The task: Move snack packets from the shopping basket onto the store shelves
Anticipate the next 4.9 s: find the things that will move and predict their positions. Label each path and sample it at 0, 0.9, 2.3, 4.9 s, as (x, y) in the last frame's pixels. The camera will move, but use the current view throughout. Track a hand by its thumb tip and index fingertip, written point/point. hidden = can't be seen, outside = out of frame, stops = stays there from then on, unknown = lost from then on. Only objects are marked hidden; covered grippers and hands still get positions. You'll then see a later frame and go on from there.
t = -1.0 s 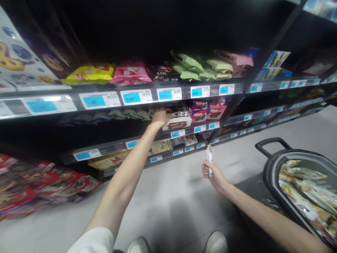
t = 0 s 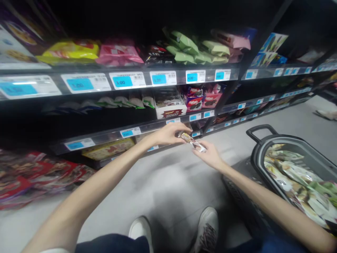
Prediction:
white and brown snack bar: (193, 142) (192, 135) (180, 124) hidden
left hand: (187, 144)/(193, 133) (179, 135)/(184, 130) (194, 140)/(195, 131) (179, 158)/(180, 162)
right hand: (193, 150)/(193, 147) (203, 141)/(203, 134) (194, 154)/(195, 152) (272, 168)/(271, 160)

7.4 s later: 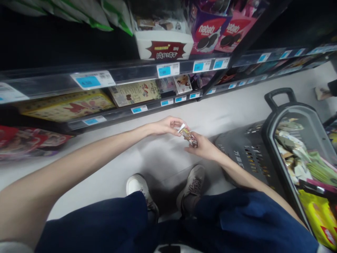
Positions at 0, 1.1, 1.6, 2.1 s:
white and brown snack bar: (188, 136) (186, 128) stops
left hand: (182, 137)/(187, 129) (180, 120)/(177, 125) (180, 120)/(179, 123) (175, 131)/(183, 124)
right hand: (185, 149)/(189, 142) (198, 128)/(197, 132) (199, 128)/(198, 131) (198, 136)/(201, 129)

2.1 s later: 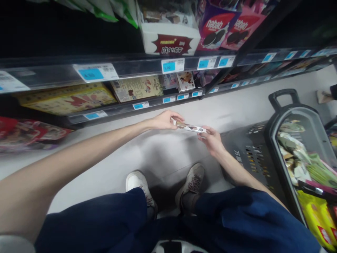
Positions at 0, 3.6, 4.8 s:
left hand: (177, 128)/(185, 122) (187, 116)/(191, 109) (197, 116)/(201, 111)
right hand: (200, 134)/(203, 128) (279, 158)/(279, 152) (335, 95)/outside

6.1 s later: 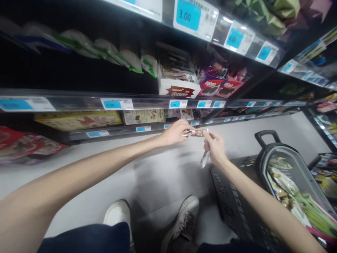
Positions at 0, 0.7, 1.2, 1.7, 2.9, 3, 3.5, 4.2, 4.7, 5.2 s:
white and brown snack bar: (195, 132) (196, 140) (199, 113) (207, 110) hidden hidden hidden hidden hidden hidden
white and brown snack bar: (205, 155) (212, 149) (219, 145) (225, 144) (221, 170) (215, 162) (217, 155) (213, 136) (216, 152) (215, 158)
left hand: (186, 136)/(196, 132) (199, 142)/(202, 135) (204, 117)/(197, 112) (202, 107)/(207, 94) (192, 52)/(198, 54) (193, 73)/(199, 75) (219, 167)/(214, 155) (204, 139)/(203, 131) (208, 143)/(205, 141) (203, 153)/(206, 145)
right hand: (204, 130)/(203, 132) (210, 126)/(212, 128) (211, 125)/(211, 124) (220, 123)/(217, 122) (225, 139)/(220, 142) (224, 140)/(219, 140) (231, 132)/(222, 133) (231, 131)/(226, 131) (216, 133)/(209, 134) (206, 150)/(201, 153)

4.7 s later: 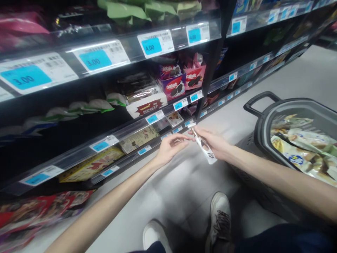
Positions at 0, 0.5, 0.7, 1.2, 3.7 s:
white and brown snack bar: (203, 145) (203, 152) (203, 153) (197, 153) hidden
left hand: (188, 142)/(188, 139) (190, 152)/(191, 143) (188, 153)/(191, 147) (182, 153)/(186, 148) unknown
right hand: (193, 128)/(190, 132) (188, 149)/(189, 152) (188, 152)/(189, 155) (183, 153)/(185, 156) (181, 181)/(179, 174)

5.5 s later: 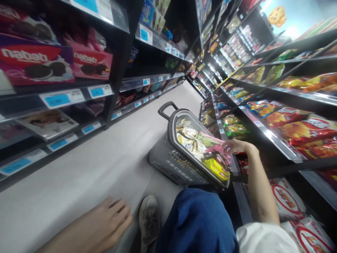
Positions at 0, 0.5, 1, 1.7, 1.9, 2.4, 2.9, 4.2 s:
pink Nabati wafer packet: (217, 150) (217, 147) (219, 141) (86, 163) (74, 152) (84, 151) (112, 116) (120, 122)
pink Nabati wafer packet: hidden hidden hidden hidden hidden (68, 180) (34, 169) (17, 179)
right hand: (226, 154)/(221, 148) (223, 153)/(217, 147) (225, 147)/(224, 141) (97, 165)/(73, 175) (105, 143)/(94, 134) (93, 158)/(100, 152) (106, 138)/(109, 129) (104, 142)/(110, 132)

